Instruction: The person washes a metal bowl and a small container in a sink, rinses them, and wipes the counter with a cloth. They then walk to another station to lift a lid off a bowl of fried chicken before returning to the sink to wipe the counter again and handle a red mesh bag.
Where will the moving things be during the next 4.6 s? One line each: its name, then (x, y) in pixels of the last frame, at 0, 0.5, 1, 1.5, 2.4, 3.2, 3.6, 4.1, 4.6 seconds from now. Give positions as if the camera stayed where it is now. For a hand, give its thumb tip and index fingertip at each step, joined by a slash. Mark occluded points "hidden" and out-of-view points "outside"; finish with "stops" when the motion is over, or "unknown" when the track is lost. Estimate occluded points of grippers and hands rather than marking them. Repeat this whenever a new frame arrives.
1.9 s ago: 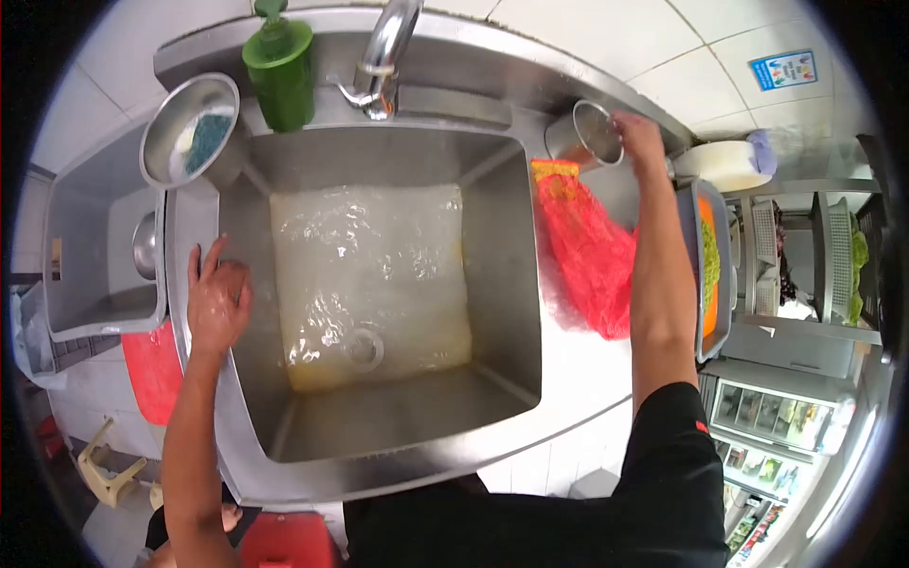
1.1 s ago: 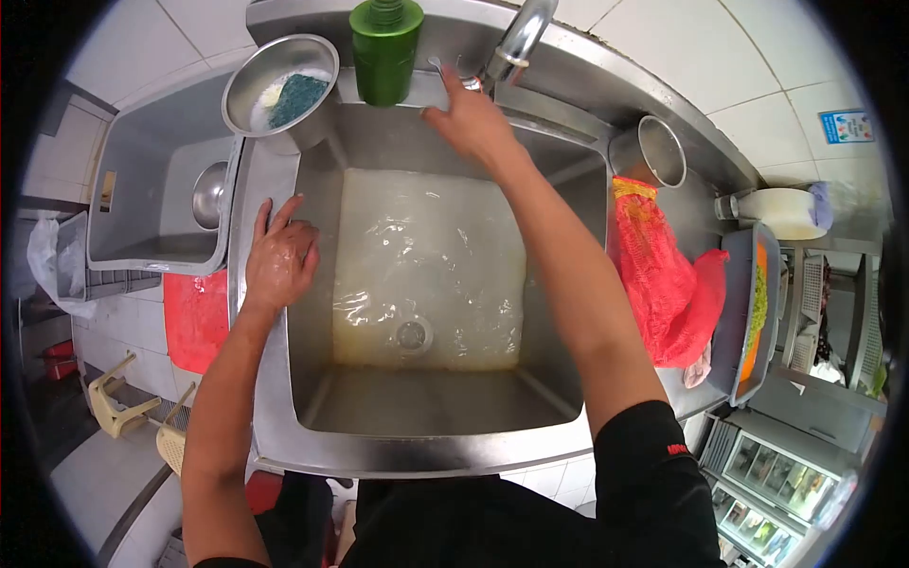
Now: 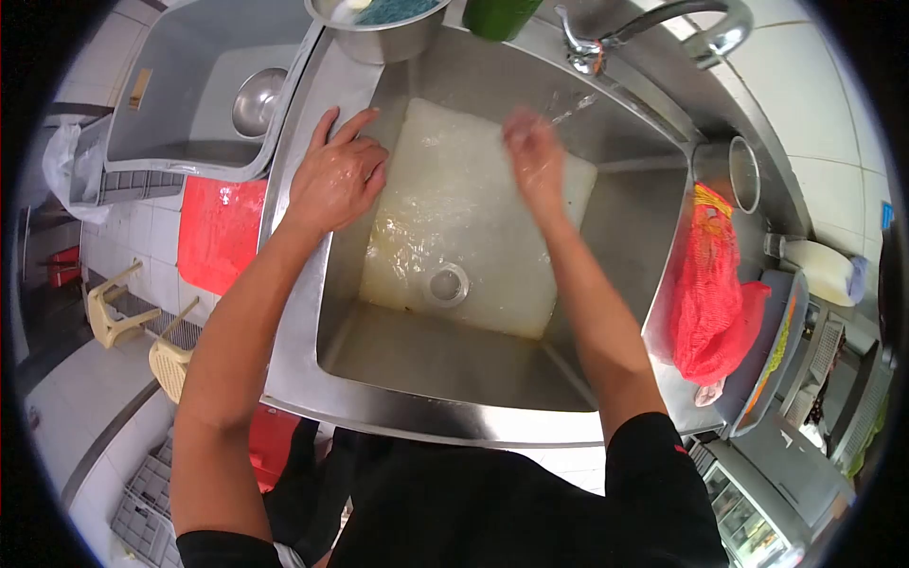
round metal sink strainer: (446, 285) (430, 225) (472, 232) (482, 227) (434, 195) (545, 245) (519, 314) (508, 215) (482, 228)
right hand: (500, 149)/(505, 141) (434, 221)/(446, 218) (484, 234)/(495, 232) (492, 229)/(501, 226) (446, 194)/(459, 192) (555, 245)/(562, 246) (523, 310)/(531, 305) (513, 212)/(526, 223) (485, 236)/(492, 239)

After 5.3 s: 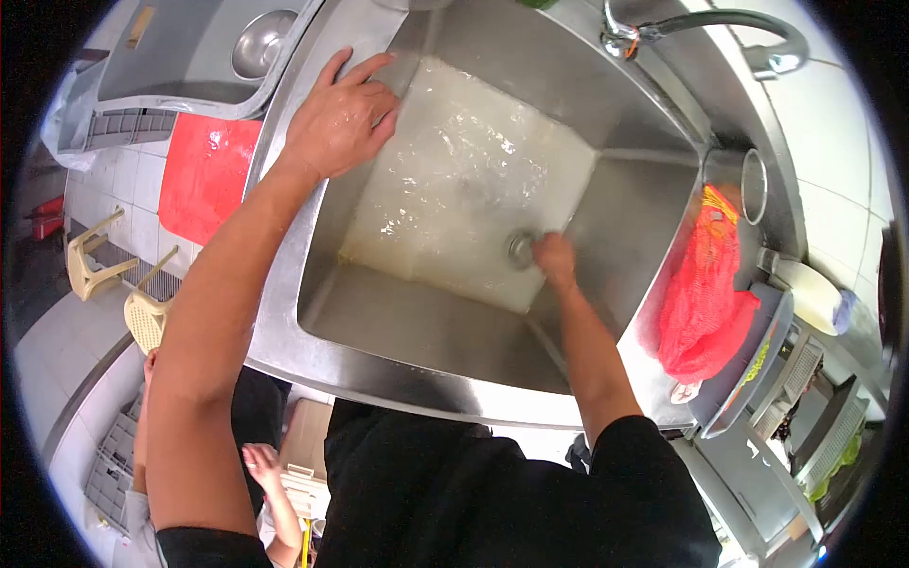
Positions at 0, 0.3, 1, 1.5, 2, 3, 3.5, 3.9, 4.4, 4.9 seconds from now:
round metal sink strainer: (523, 250) (488, 284) stops
left hand: (385, 114)/(388, 106) (421, 116)/(427, 101) (660, 125)/(658, 118) (572, 300)/(564, 315) (516, 343)/(529, 352) (561, 301)/(562, 289) (537, 124)/(537, 126) (561, 46)/(567, 56) (587, 7)/(591, 18) (609, 23)/(593, 5)
right hand: (533, 243)/(544, 246) (531, 218)/(538, 224) (676, 45)/(655, 53) (623, 363)/(611, 369) (610, 462)/(608, 462) (670, 453)/(672, 447) (689, 403)/(696, 399) (669, 433)/(672, 427) (662, 440)/(664, 434) (665, 434)/(668, 427)

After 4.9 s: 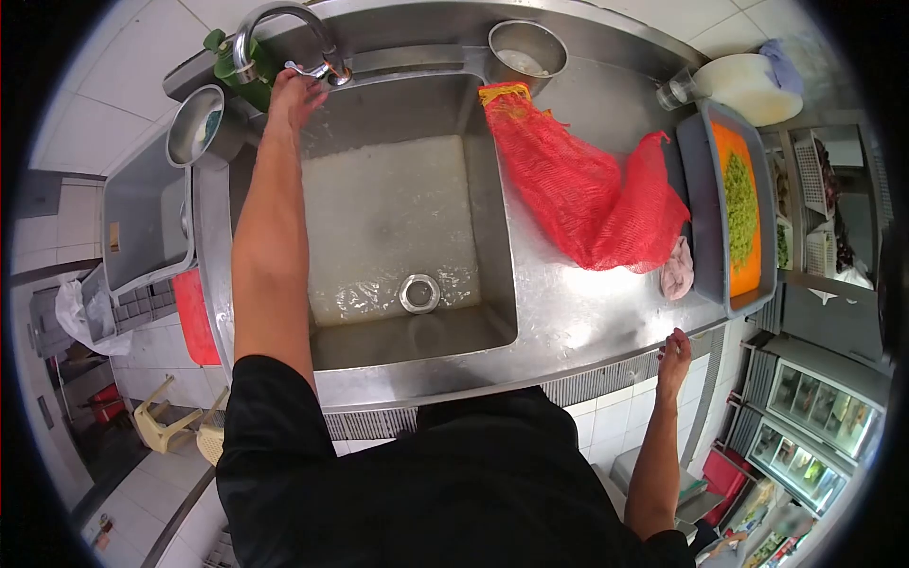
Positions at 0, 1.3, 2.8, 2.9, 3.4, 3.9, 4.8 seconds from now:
round metal sink strainer: (419, 294) (423, 295) (392, 289) (362, 264) stops
left hand: (311, 75)/(304, 71) (426, 293)/(418, 294) (237, 245)/(228, 212) stops
right hand: (671, 338)/(674, 329) (646, 329)/(645, 328) (390, 286)/(395, 280) (363, 267)/(370, 262) (329, 206)/(327, 200) (391, 198)/(393, 197) (432, 228)/(443, 219)

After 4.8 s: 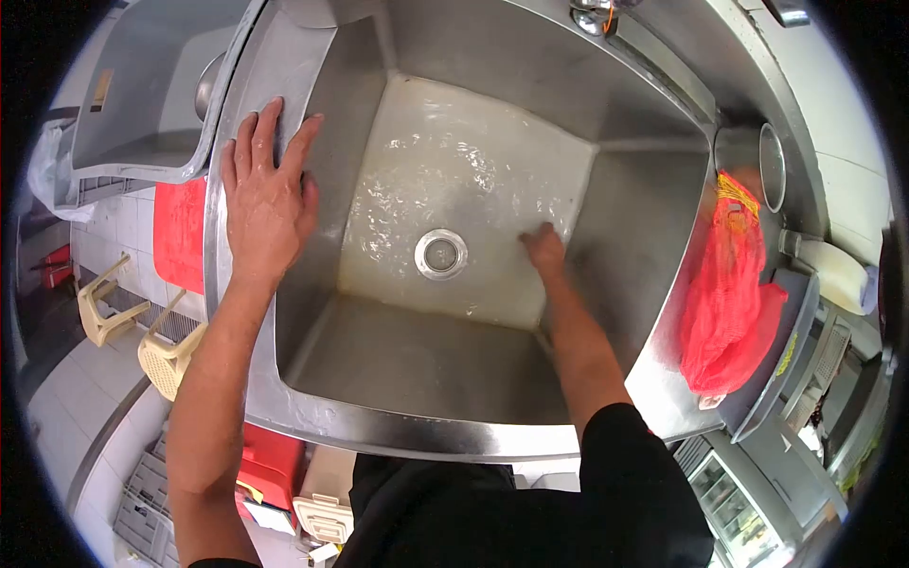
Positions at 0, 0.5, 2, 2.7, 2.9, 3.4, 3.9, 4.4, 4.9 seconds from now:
round metal sink strainer: (440, 254) (440, 254) (461, 174) (466, 230) (502, 190) (428, 169) (512, 245) (559, 420) (511, 478)
right hand: (528, 235)/(542, 229) (499, 175)/(497, 175) (467, 192)/(474, 186) (484, 228)/(493, 227) (515, 194)/(527, 196) (443, 164)/(454, 161) (516, 217)/(515, 209) (549, 398)/(549, 396) (533, 482)/(529, 471)

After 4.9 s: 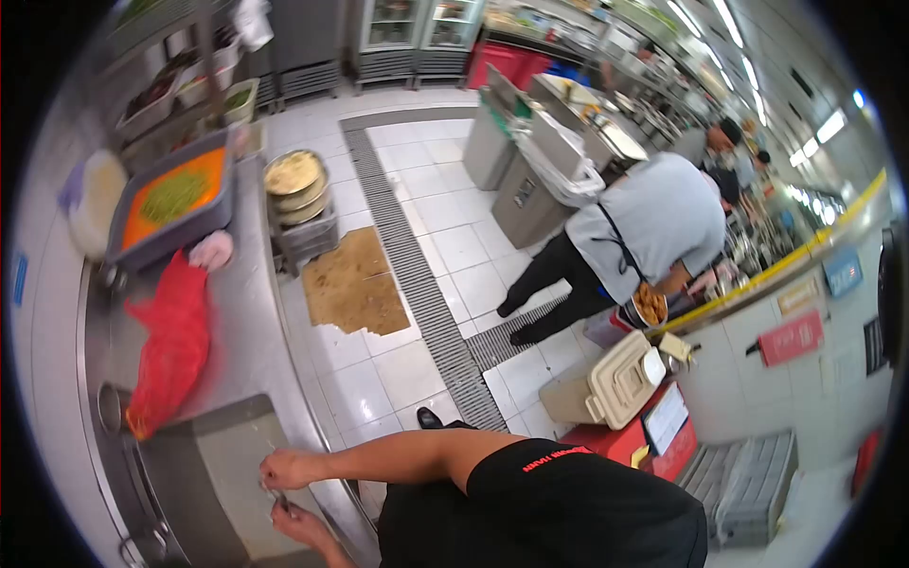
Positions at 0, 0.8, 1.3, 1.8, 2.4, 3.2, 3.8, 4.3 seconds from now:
round metal sink strainer: (280, 500) (303, 496) (314, 509) (316, 527) (314, 522) (301, 519) (295, 522) (281, 535)
left hand: (288, 505)/(281, 500) (291, 474)/(293, 470) (308, 491)/(308, 487) (302, 508)/(300, 502) (304, 512)/(300, 505) (291, 520)/(299, 517) (284, 514)/(286, 515) (282, 547)/(272, 541)
right hand: (275, 484)/(279, 481) (543, 407)/(543, 412) (516, 359)/(514, 363) (527, 420)/(525, 426) (520, 404)/(520, 409) (516, 402)/(516, 408) (509, 399)/(509, 404) (460, 360)/(462, 366)

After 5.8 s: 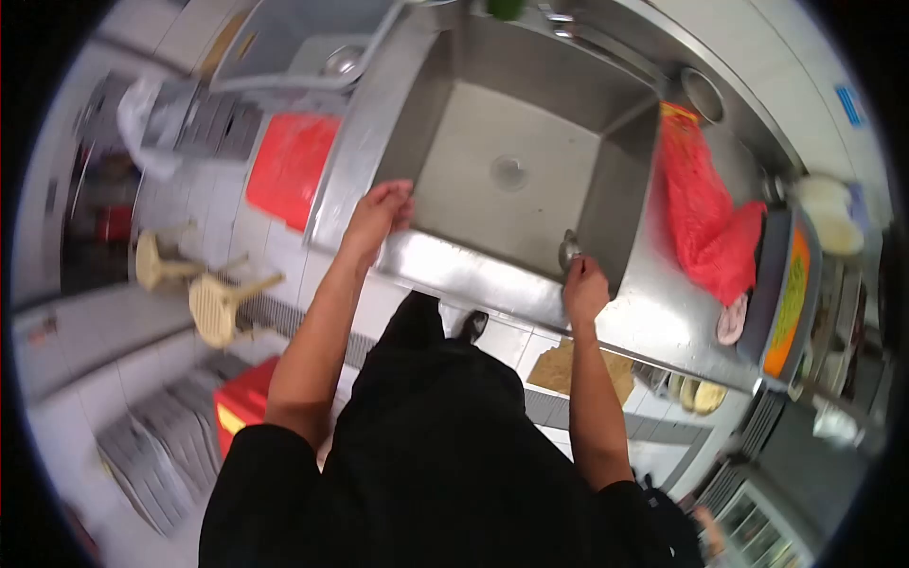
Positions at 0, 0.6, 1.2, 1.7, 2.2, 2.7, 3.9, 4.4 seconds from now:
round metal sink strainer: (570, 251) (558, 263) (559, 259) (559, 260) (560, 259) (553, 245) (589, 247) (591, 249)
chrome gooseneck faucet: (565, 21) (565, 21) (565, 21) (565, 21) (565, 21) (565, 21) outside outside
left hand: (403, 190)/(410, 187) (356, 243)/(332, 218) (335, 231)/(314, 209) (335, 232)/(313, 209) (344, 227)/(320, 203) (346, 224)/(324, 197) (564, 27)/(560, 10) (552, 28)/(553, 3)
right hand: (580, 256)/(580, 261) (560, 259)/(569, 262) (561, 261)/(570, 265) (562, 260)/(571, 263) (568, 259)/(571, 264) (567, 245)/(568, 252) (588, 258)/(589, 264) (591, 258)/(592, 264)

